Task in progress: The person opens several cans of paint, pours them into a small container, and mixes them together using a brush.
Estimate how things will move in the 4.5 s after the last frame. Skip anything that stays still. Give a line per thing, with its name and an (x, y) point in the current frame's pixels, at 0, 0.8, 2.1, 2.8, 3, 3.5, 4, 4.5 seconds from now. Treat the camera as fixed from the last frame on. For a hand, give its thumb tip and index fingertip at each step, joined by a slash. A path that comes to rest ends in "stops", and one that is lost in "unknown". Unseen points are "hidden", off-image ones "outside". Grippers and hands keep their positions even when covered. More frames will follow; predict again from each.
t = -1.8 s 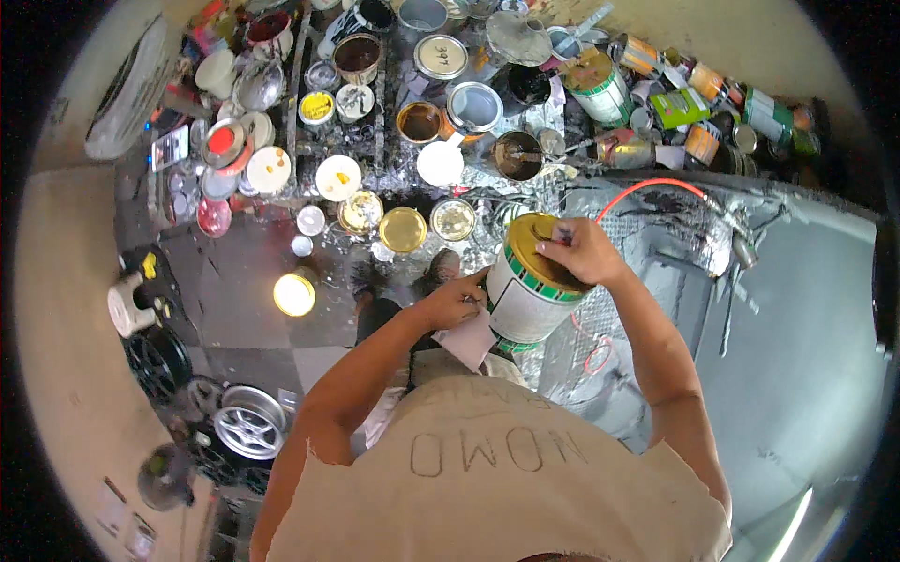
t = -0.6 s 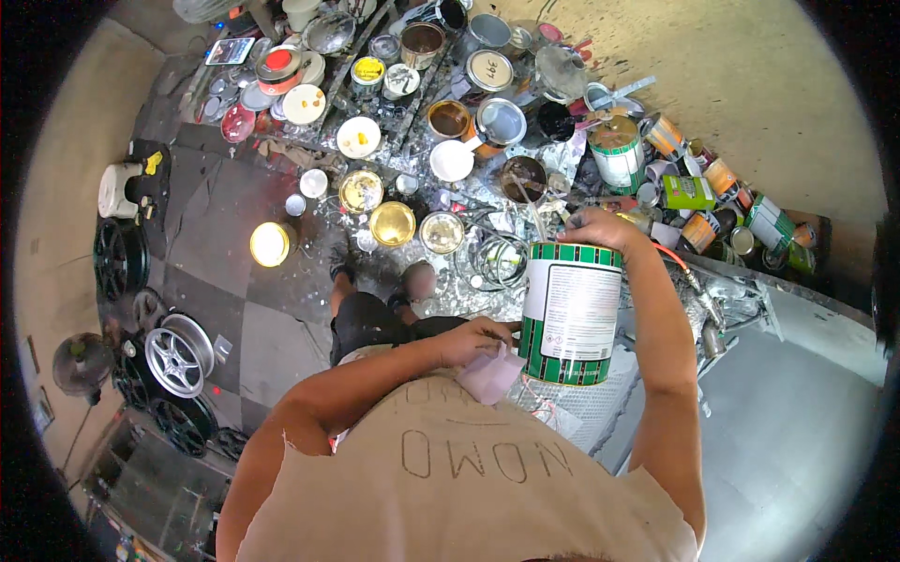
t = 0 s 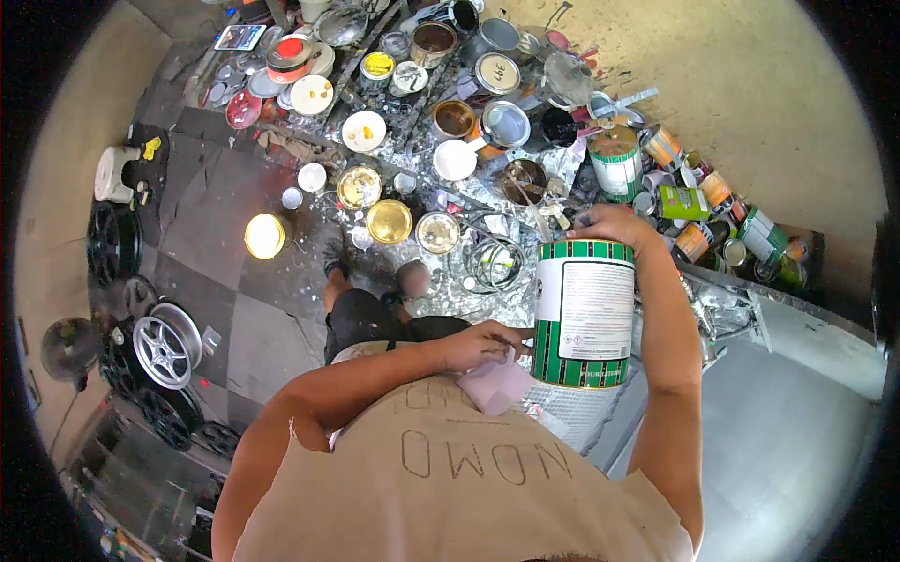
green and white can with gold top: (582, 312) (586, 312) (576, 306) (513, 280) (469, 271) (391, 218) (377, 207) (377, 207)
white paper strainer: (496, 385) (499, 386) (500, 377) (461, 318) (426, 291) (236, 262) (248, 277) (292, 275)
flat metal stirring stick: (530, 204) (530, 204) (530, 204) (530, 204) (530, 204) (530, 204) (530, 204) (562, 191)
left hand: (510, 358)/(515, 359) (507, 359)/(524, 360) (500, 352)/(518, 352) (466, 295)/(472, 293) (435, 273)/(442, 269) (221, 275)/(222, 267) (231, 292)/(233, 284) (275, 289)/(275, 278)
right hand: (570, 237)/(582, 241) (575, 235)/(583, 242) (566, 232)/(586, 237) (535, 243)/(549, 255) (472, 280)/(489, 284) (381, 235)/(395, 227) (436, 234)/(440, 240) (550, 186)/(551, 187)

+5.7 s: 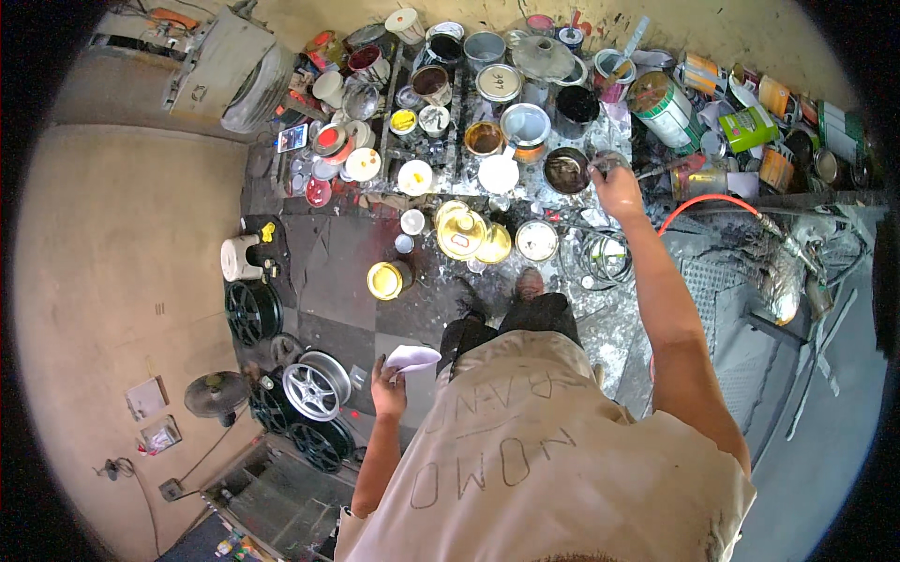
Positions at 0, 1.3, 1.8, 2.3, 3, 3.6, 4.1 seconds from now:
white paper strainer: (412, 360) (408, 367) (405, 381) (409, 382) (566, 369) (763, 265) (763, 251)
open metal mixing tin: (567, 171) (567, 171) (564, 168) (595, 211) (737, 379) (793, 392) (798, 402)
flat metal stirring stick: (619, 171) (623, 173) (614, 173) (630, 207) (765, 375) (812, 397) (810, 417)
left hand: (401, 377)/(399, 369) (399, 384)/(397, 376) (395, 399)/(392, 391) (399, 396)/(396, 388) (539, 372)/(543, 359) (760, 256)/(761, 237) (766, 238)/(764, 222)
right hand: (591, 166)/(608, 187) (574, 201)/(605, 185) (546, 191)/(580, 154) (575, 233)/(623, 192) (711, 383)/(763, 367) (774, 399)/(806, 386) (783, 404)/(808, 404)

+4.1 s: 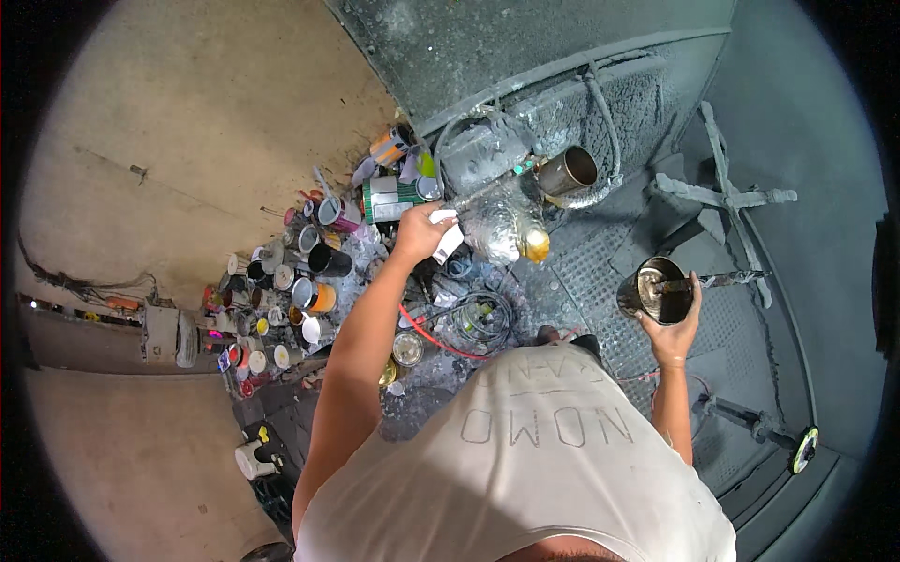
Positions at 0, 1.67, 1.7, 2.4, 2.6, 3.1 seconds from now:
white paper strainer: (447, 236) (536, 92) (537, 94) (531, 103) stops
open metal mixing tin: (657, 292) (612, 99) (610, 97) (584, 84) (583, 80) (585, 76)
flat metal stirring stick: (709, 281) (640, 36) (637, 34) (579, 5) (574, 4) outside
spray gun with metal cup and orange hose: (555, 171) (537, 146) stops
left hand: (452, 222)/(446, 211) (518, 106)/(512, 91) (521, 108)/(514, 94) (513, 125)/(511, 107) (513, 126)/(512, 115) (476, 175)/(471, 157)
right hand: (639, 313)/(692, 273) (613, 135)/(626, 53) (611, 133)/(623, 50) (599, 113)/(583, 34) (598, 113)/(578, 33) (601, 106)/(577, 27)

